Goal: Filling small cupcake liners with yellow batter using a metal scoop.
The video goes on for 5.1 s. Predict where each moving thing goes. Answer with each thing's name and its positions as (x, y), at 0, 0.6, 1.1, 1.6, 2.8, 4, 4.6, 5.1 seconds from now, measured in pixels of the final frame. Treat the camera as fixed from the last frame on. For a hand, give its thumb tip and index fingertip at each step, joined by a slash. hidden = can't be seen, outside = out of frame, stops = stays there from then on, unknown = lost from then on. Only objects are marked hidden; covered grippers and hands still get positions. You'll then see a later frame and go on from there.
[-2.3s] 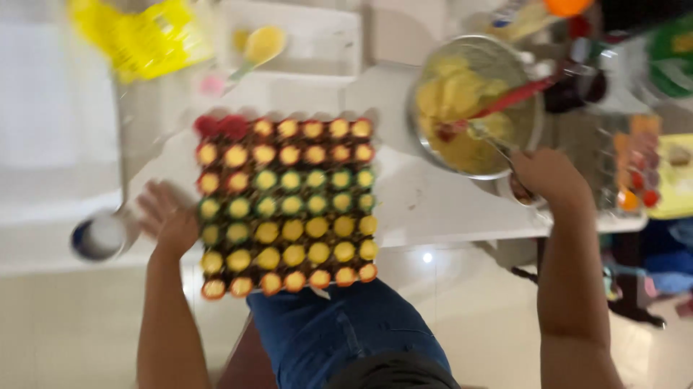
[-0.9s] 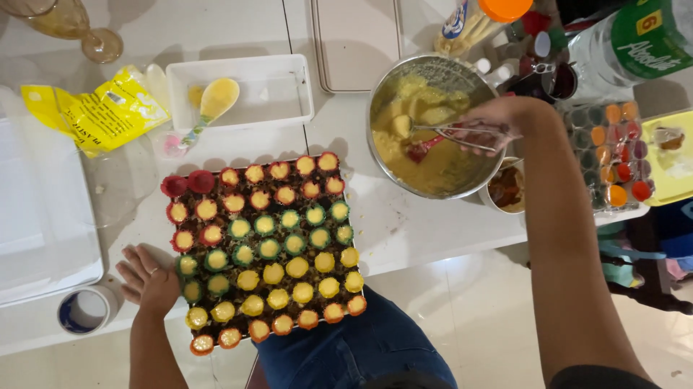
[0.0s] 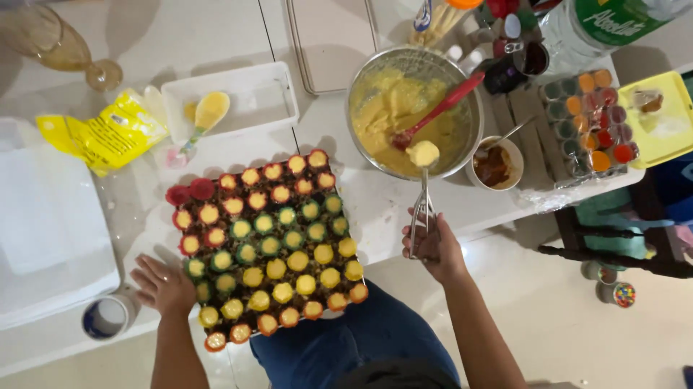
metal batter scoop: (423, 200) (422, 199) (422, 205) (329, 202) (227, 202) (230, 204) (200, 214) (198, 213)
left hand: (180, 264)/(138, 254) (190, 256)/(149, 250) (188, 253)/(149, 249) (190, 258)/(151, 252) (192, 264)/(154, 255) (190, 267)/(153, 259) stops
right hand: (440, 214)/(408, 213) (436, 210)/(409, 209) (438, 216)/(409, 215) (354, 207)/(325, 215) (245, 213)/(258, 210) (248, 214)/(264, 213) (218, 219)/(236, 218) (218, 219)/(239, 220)

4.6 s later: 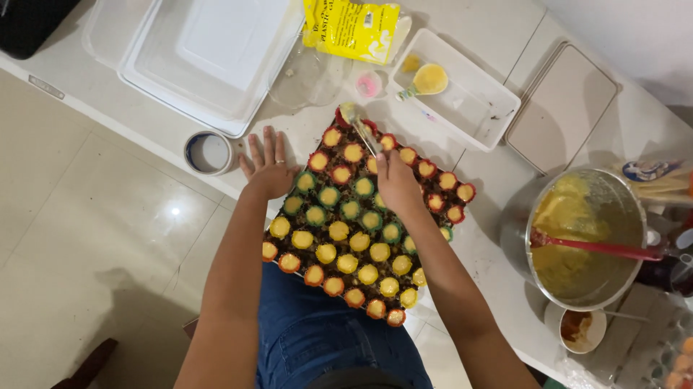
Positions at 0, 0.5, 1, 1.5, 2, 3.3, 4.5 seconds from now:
metal batter scoop: (366, 136) (366, 134) (367, 133) (362, 135) (364, 132) (569, 241) (554, 292)
left hand: (298, 165)/(278, 133) (297, 165)/(277, 134) (297, 166)/(276, 133) (297, 166)/(277, 133) (297, 164)/(275, 129) (299, 160)/(273, 123) (296, 155)/(273, 117)
right hand: (379, 155)/(383, 164) (380, 154)/(386, 168) (380, 156)/(387, 164) (372, 154)/(384, 165) (374, 151)/(381, 165) (572, 231)/(569, 243) (560, 313)/(533, 292)

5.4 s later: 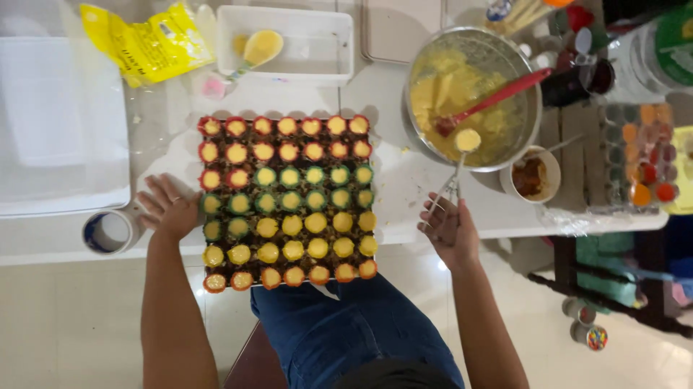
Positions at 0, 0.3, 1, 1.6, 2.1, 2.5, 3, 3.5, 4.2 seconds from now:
metal batter scoop: (450, 186) (442, 189) (251, 141) (236, 139) (236, 142) (247, 149) (247, 154) (265, 143) (260, 144)
left hand: (202, 190)/(160, 174) (201, 193)/(162, 176) (203, 198)/(166, 180) stops
right hand: (464, 200)/(435, 194) (453, 200)/(424, 195) (268, 155)/(278, 166) (252, 151)/(268, 157) (253, 154)/(267, 164) (261, 146)/(258, 167) (261, 148)/(251, 174) (281, 147)/(284, 166) (277, 154)/(288, 164)

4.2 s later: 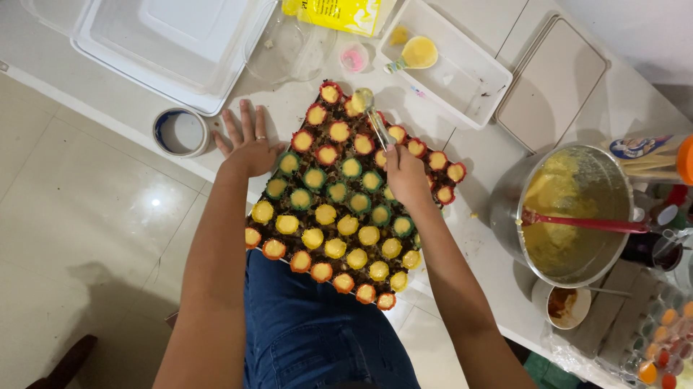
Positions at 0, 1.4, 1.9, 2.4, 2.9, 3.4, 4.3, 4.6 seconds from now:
metal batter scoop: (378, 126) (406, 141) (402, 144) (401, 144) (403, 143) (394, 151) (461, 206) (581, 266)
right hand: (391, 146)/(389, 158) (417, 163)/(402, 173) (413, 165)/(415, 178) (413, 166)/(414, 177) (413, 167)/(411, 175) (408, 164)/(388, 177) (474, 215)/(442, 223) (577, 280)/(561, 271)

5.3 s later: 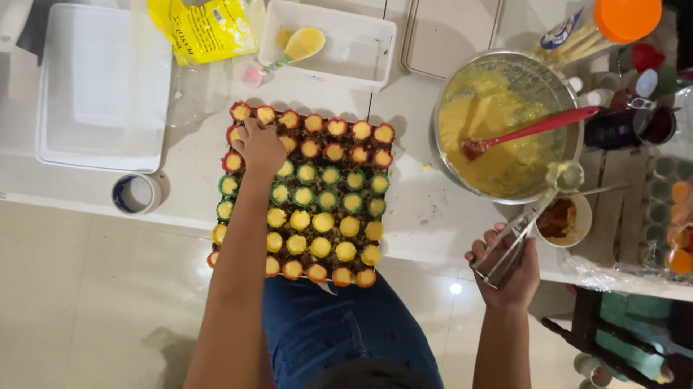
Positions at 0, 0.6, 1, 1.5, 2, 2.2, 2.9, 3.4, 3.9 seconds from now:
metal batter scoop: (522, 225) (521, 227) (514, 224) (515, 224) (511, 222) (496, 218) (494, 197) (509, 215) (508, 208)
left hand: (275, 140)/(275, 130) (276, 140)/(279, 121) (287, 142)/(290, 122) (286, 141)/(291, 119) (217, 171)/(214, 150) (178, 199)/(180, 191) (203, 318)/(208, 313) (215, 339)/(218, 335) (224, 335)/(223, 339)
right hand: (535, 239)/(500, 228) (532, 240)/(499, 231) (527, 236)/(493, 230) (528, 237)/(495, 226) (527, 235)/(491, 222) (509, 228)/(474, 219) (473, 222)/(502, 213) (482, 235)/(528, 226) (486, 227)/(529, 216)

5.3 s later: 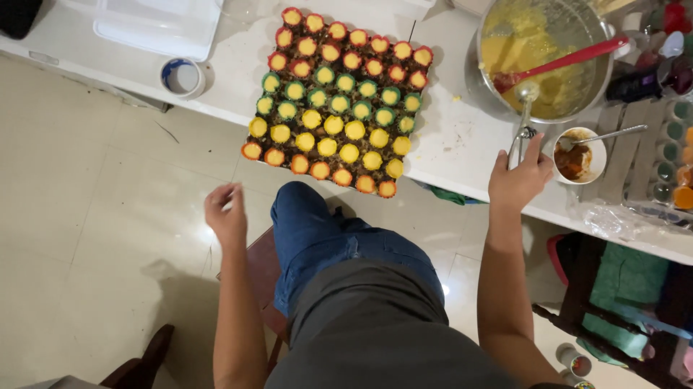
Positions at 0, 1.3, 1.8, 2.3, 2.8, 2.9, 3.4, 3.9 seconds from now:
metal batter scoop: (523, 128) (533, 116) (478, 123) (329, 160) (314, 160) (312, 161) (327, 160) (542, 113)
left hand: (234, 189)/(231, 189) (210, 183)/(203, 182) (232, 197)/(230, 192) (227, 219)/(226, 213) (228, 219)/(228, 214) (228, 220)/(228, 215) (229, 222)/(230, 216) (271, 167)/(259, 158)
right hand: (502, 155)/(541, 134) (522, 143)/(543, 132) (490, 149)/(469, 134) (345, 174)/(355, 177) (331, 172)/(345, 176) (330, 173)/(345, 174) (348, 166)/(349, 184) (522, 143)/(523, 137)

